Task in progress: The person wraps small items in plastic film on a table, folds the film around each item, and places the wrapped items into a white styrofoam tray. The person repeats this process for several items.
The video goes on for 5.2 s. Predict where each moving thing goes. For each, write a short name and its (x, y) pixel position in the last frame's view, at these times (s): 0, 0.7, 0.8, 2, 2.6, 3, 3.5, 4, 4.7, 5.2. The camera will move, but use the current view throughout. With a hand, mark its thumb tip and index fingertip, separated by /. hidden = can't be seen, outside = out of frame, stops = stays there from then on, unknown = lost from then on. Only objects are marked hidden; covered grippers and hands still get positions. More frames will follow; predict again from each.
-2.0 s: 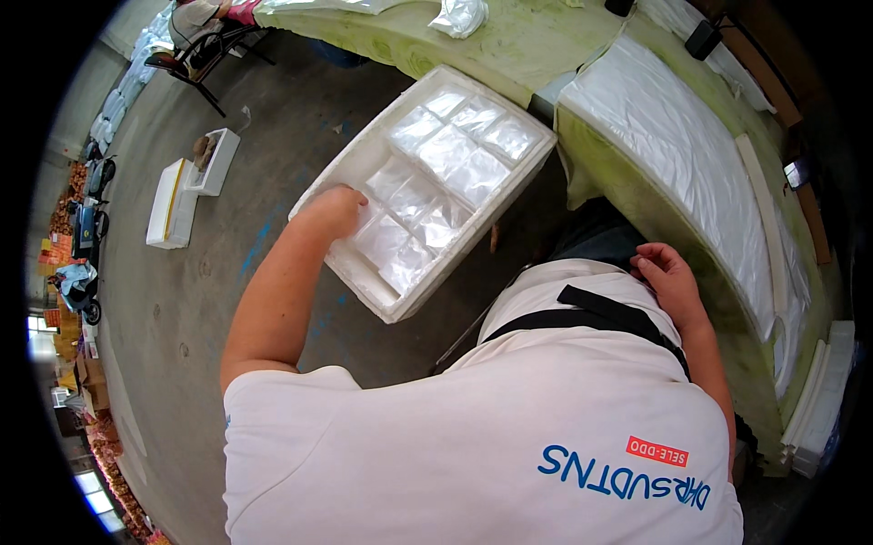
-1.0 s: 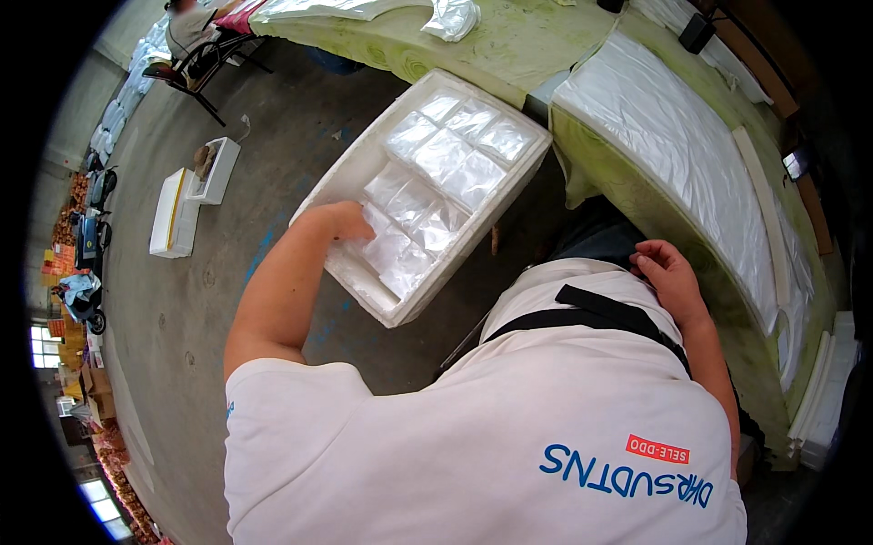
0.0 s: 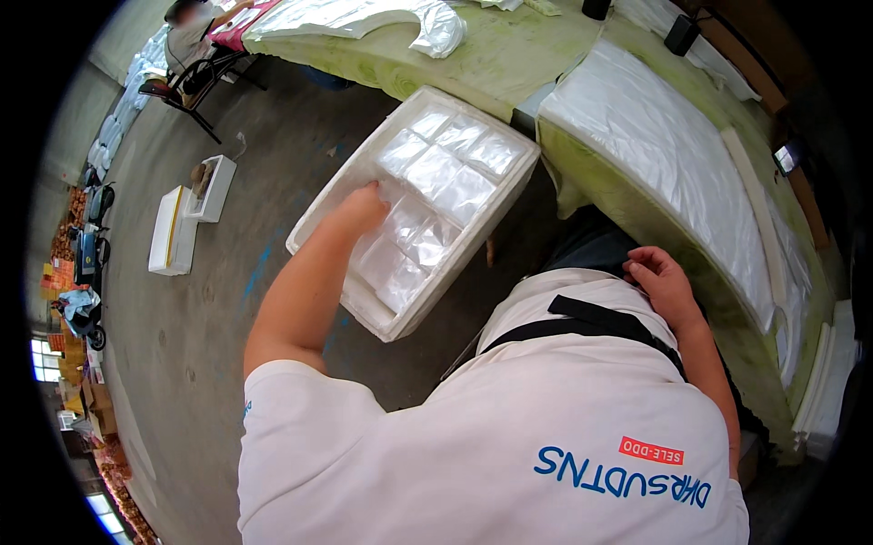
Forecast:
white foam roller: (760, 211) (760, 211) (760, 211) (757, 231) (742, 232) (733, 229) (748, 233) stops
thin translucent plastic apron sheet: (689, 163) (689, 163) (689, 163) (712, 203) (698, 210) (693, 214) (702, 216) (696, 212) stops
left hand: (385, 205)/(374, 186) (401, 241)/(409, 233) (399, 241)/(408, 235) (740, 290)/(761, 266) (723, 277)/(742, 269) (720, 276)/(736, 264) (732, 293)/(753, 278) (769, 280)/(767, 261) (639, 107)/(629, 98) (714, 224)/(727, 202)
right hand: (630, 266)/(628, 257) (631, 267)/(628, 258) (631, 268)/(628, 259) (720, 315)/(734, 291) (735, 320)/(743, 306) (764, 303)/(783, 299) (773, 304)/(792, 306) (796, 289)/(803, 289) (744, 293)/(755, 283) (724, 297)/(735, 284)

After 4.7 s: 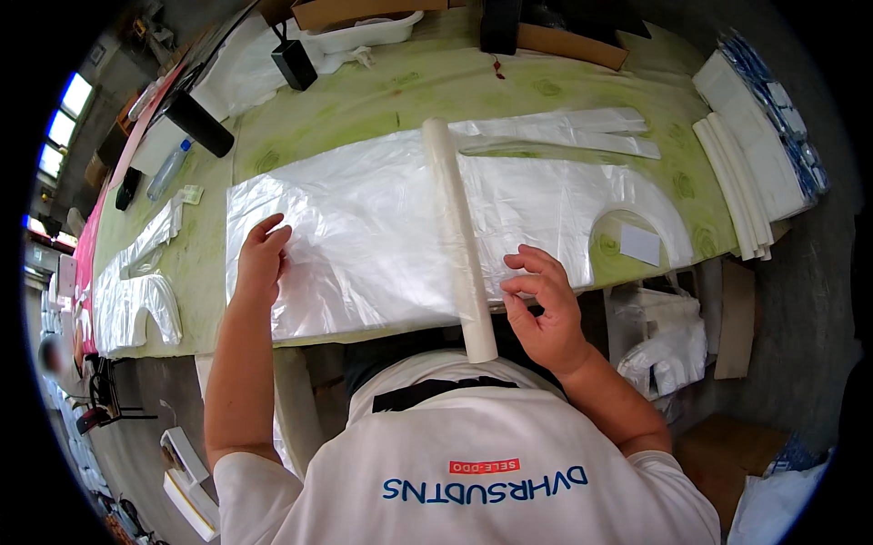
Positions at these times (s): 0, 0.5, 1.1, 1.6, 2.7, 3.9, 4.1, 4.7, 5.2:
white foam roller: (461, 234) (460, 237) (443, 234) (388, 244) (356, 253) (230, 275) (215, 283) (353, 247) (416, 256)
thin translucent plastic apron sheet: (423, 234) (428, 237) (430, 233) (394, 238) (371, 237) (236, 265) (218, 273) (363, 234) (420, 245)
left hand: (287, 228)/(283, 217) (436, 245)/(433, 204) (448, 248)/(463, 218) (403, 268)/(403, 231) (362, 269)/(372, 260) (251, 278)/(214, 257) (225, 280)/(199, 263) (364, 224)/(322, 205) (373, 220)/(342, 185)
right hand: (510, 299)/(507, 287) (487, 327)/(481, 316) (450, 344)/(445, 326) (486, 220)/(490, 179) (391, 339)/(375, 325) (401, 377)/(388, 372) (410, 372)/(397, 367) (396, 350)/(382, 290) (471, 354)/(470, 294)

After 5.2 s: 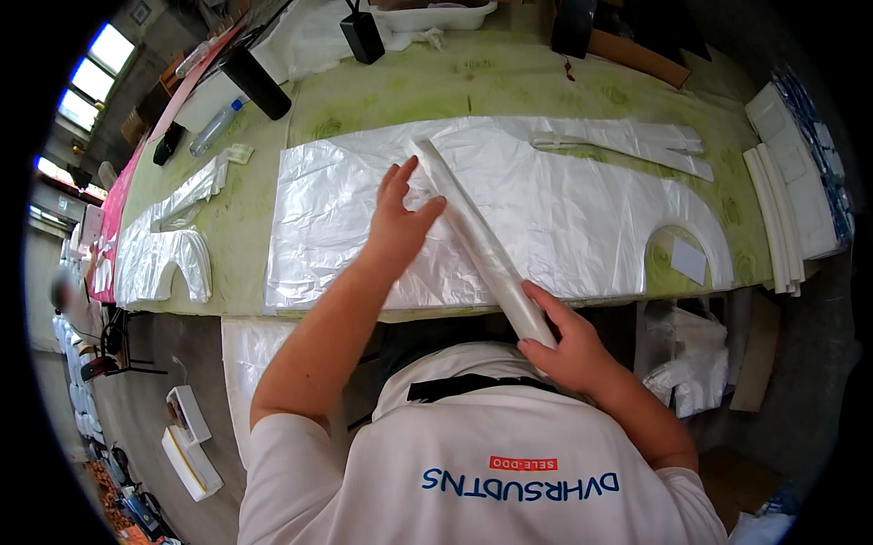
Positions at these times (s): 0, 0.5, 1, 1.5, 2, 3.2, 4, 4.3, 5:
white foam roller: (483, 241) (498, 261) (503, 268) (542, 329) (548, 339) (579, 313) (610, 314) (597, 309) (609, 339)
thin translucent plastic apron sheet: (477, 233) (486, 245) (487, 246) (492, 257) (480, 262) (518, 207) (549, 182) (541, 183) (546, 211)
left hand: (438, 200)/(409, 161) (427, 167)/(423, 169) (424, 156)/(420, 161) (426, 152)/(418, 158) (382, 126)/(364, 126) (491, 222)/(485, 179) (480, 232)/(466, 214) (464, 209)/(452, 207) (447, 181)/(437, 154)
right hand: (522, 347)/(527, 287) (547, 366)/(548, 308) (558, 379)/(570, 312) (619, 457)/(623, 425) (613, 449)/(614, 412) (615, 410)/(600, 381) (630, 404)/(610, 362) (606, 393)/(604, 362) (638, 425)/(635, 395)

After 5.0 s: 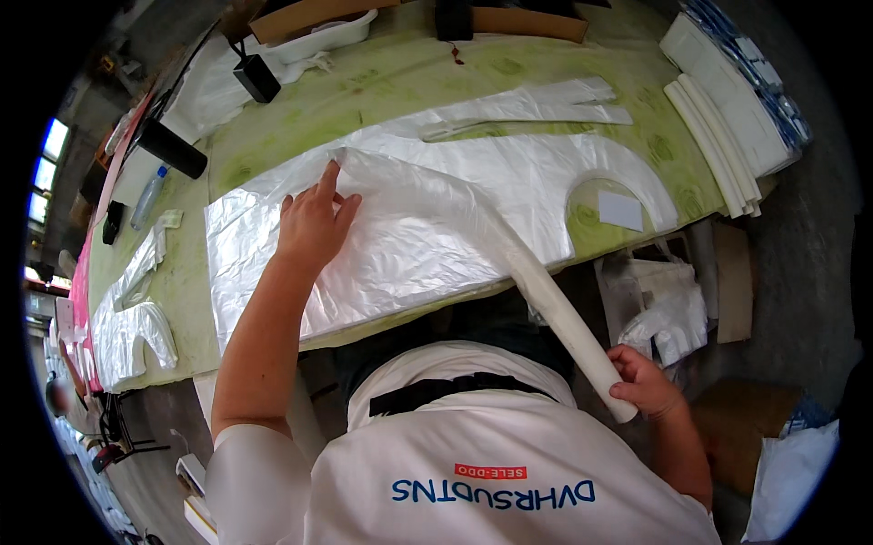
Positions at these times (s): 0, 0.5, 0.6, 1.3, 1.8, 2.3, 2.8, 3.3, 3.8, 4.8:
white foam roller: (557, 311) (534, 322) (534, 321) (519, 308) (571, 275) (621, 268) (624, 227) (482, 298) (620, 179) (639, 167)
thin translucent plastic apron sheet: (450, 202) (403, 205) (402, 205) (396, 193) (428, 147) (418, 185) (323, 152) (345, 150) (450, 173) (352, 125)
left hand: (351, 199)/(338, 175) (343, 195)/(296, 161) (348, 199)/(302, 163) (305, 172)/(281, 137) (309, 162)/(292, 123) (245, 198)/(234, 164) (115, 112)/(118, 88) unknown
right hand: (610, 391)/(602, 360) (596, 390)/(565, 379) (597, 383)/(562, 381) (582, 362)/(556, 335) (596, 338)/(566, 321) (658, 339)/(610, 327) (643, 314)/(602, 282) (542, 364)/(523, 332) (631, 240)/(588, 213) (551, 299)/(545, 247)

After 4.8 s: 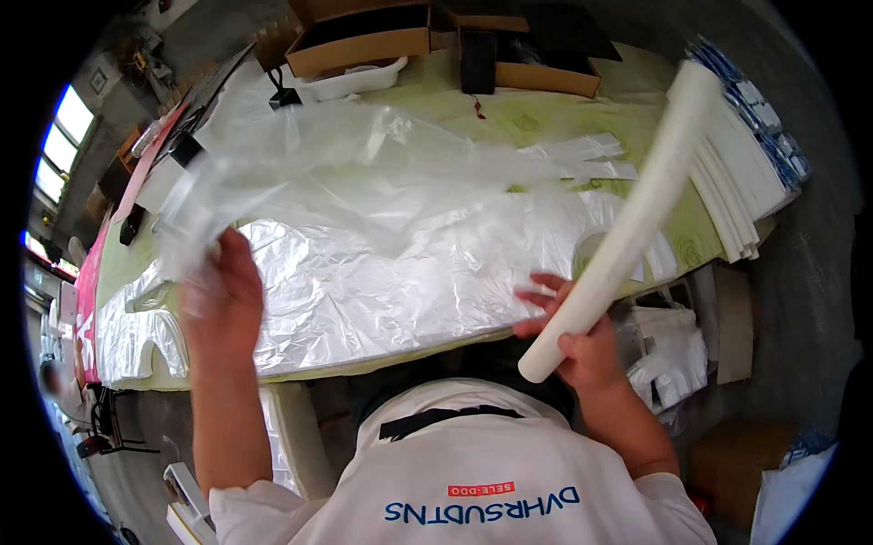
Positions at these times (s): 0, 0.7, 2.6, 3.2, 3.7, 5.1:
white foam roller: (637, 225) (425, 326) (547, 57) (595, 93) (535, 182) (614, 178)
thin translucent plastic apron sheet: (389, 177) (399, 270) (420, 266) (435, 258) stops
left hand: (189, 253)/(202, 228) (231, 324)/(249, 334) (363, 304)/(358, 293) (396, 259)/(397, 235) stops
right hand: (556, 343)/(552, 297) (515, 406)/(503, 352) (544, 114)/(546, 106) (589, 149)/(587, 137) (573, 237)/(563, 214) (618, 206)/(619, 173)

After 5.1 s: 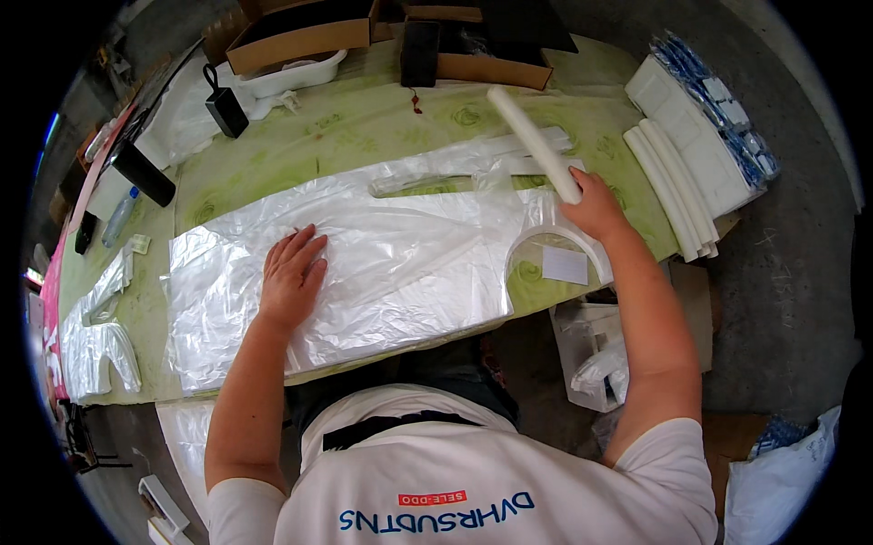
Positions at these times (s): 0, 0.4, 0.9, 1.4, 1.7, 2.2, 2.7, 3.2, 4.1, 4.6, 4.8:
thin translucent plastic apron sheet: (375, 259) (374, 265) (371, 258) (378, 255) (382, 264) (382, 264) (371, 267) (364, 270) (321, 282) (335, 274) (338, 274)
right hand: (563, 204)/(566, 169) (522, 236)/(504, 214) (628, 189)/(628, 178) (677, 176)/(669, 167) (663, 196)/(662, 172) (478, 292)/(469, 262) (503, 254)/(505, 226) (459, 297)/(464, 270) (446, 325)/(447, 309) (448, 330)/(449, 317) (448, 333)/(450, 320)

